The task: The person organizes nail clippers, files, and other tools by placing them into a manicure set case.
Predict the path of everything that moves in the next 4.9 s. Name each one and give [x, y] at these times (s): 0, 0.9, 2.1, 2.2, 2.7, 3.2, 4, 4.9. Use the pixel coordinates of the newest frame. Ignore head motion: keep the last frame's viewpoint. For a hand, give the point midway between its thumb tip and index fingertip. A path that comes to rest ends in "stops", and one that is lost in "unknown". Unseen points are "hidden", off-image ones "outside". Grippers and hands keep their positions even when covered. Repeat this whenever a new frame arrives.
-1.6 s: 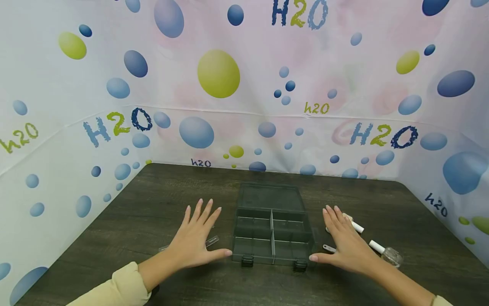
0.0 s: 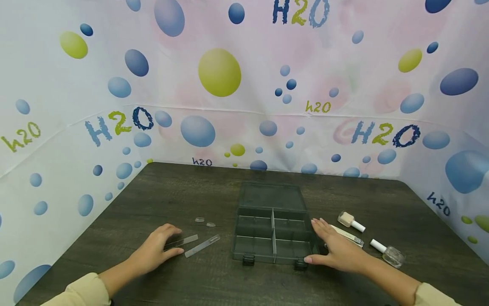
clear glass nail file: [182, 242] [182, 242] [191, 232] [195, 230] [214, 226] [234, 226] [256, 236] [257, 245]
left hand: [182, 243] [167, 249] [177, 238] [181, 236] [200, 231] [219, 231] [243, 238] [242, 245]

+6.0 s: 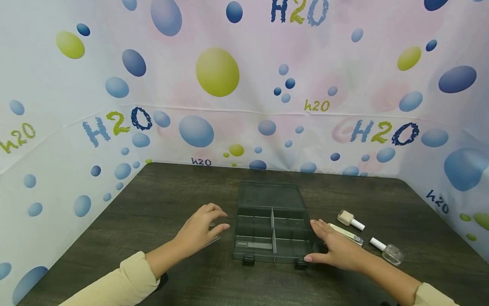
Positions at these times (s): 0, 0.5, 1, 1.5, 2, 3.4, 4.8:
clear glass nail file: [206, 245] [206, 245] [206, 245] [201, 245] [201, 246] [210, 233] [253, 235]
left hand: [227, 224] [207, 232] [195, 247] [191, 255] [188, 257] [196, 237] [238, 237]

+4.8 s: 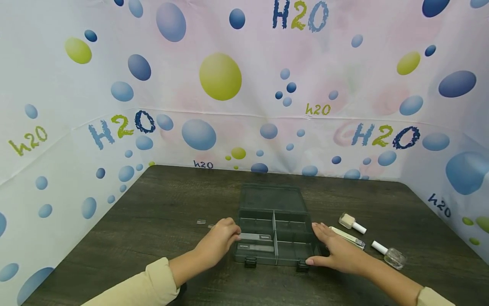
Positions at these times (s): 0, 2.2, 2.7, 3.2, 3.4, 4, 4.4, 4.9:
left hand: [240, 239] [228, 219] [210, 215] [202, 216] [201, 219] [200, 225] stops

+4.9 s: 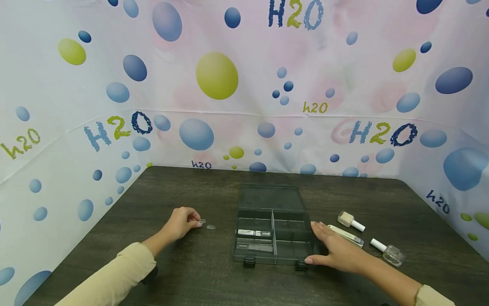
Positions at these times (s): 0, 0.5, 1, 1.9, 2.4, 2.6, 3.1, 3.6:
clear artificial nail tip: [202, 221] [206, 219] [214, 218] [235, 217] [249, 216] [253, 218] [253, 224] [250, 225]
left hand: [199, 224] [203, 222] [211, 221] [234, 221] [248, 219] [252, 220] stops

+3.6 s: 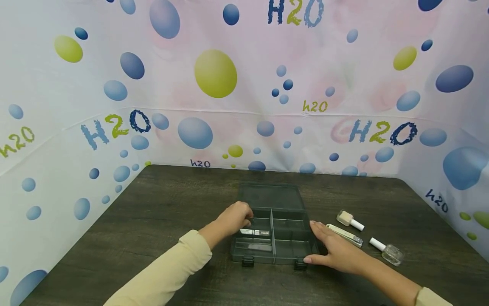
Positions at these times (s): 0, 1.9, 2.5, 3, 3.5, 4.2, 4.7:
clear artificial nail tip: [209, 226] [209, 226] [210, 227] [213, 223] [220, 219] [234, 213] [248, 212]
left hand: [251, 223] [208, 227] [207, 228] [210, 225] [217, 221] [231, 215] [246, 215]

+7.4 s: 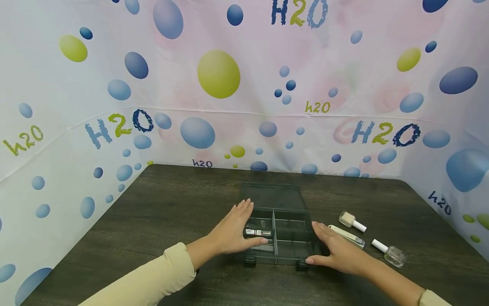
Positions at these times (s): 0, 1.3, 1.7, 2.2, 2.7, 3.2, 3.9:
small silver nail clipper: hidden [336, 249] [336, 249] [336, 249] [338, 250] [343, 247] [342, 229]
left hand: [259, 221] [245, 238] stops
right hand: [309, 241] [314, 235] [338, 230] [346, 256] [348, 259] [352, 252] [353, 234]

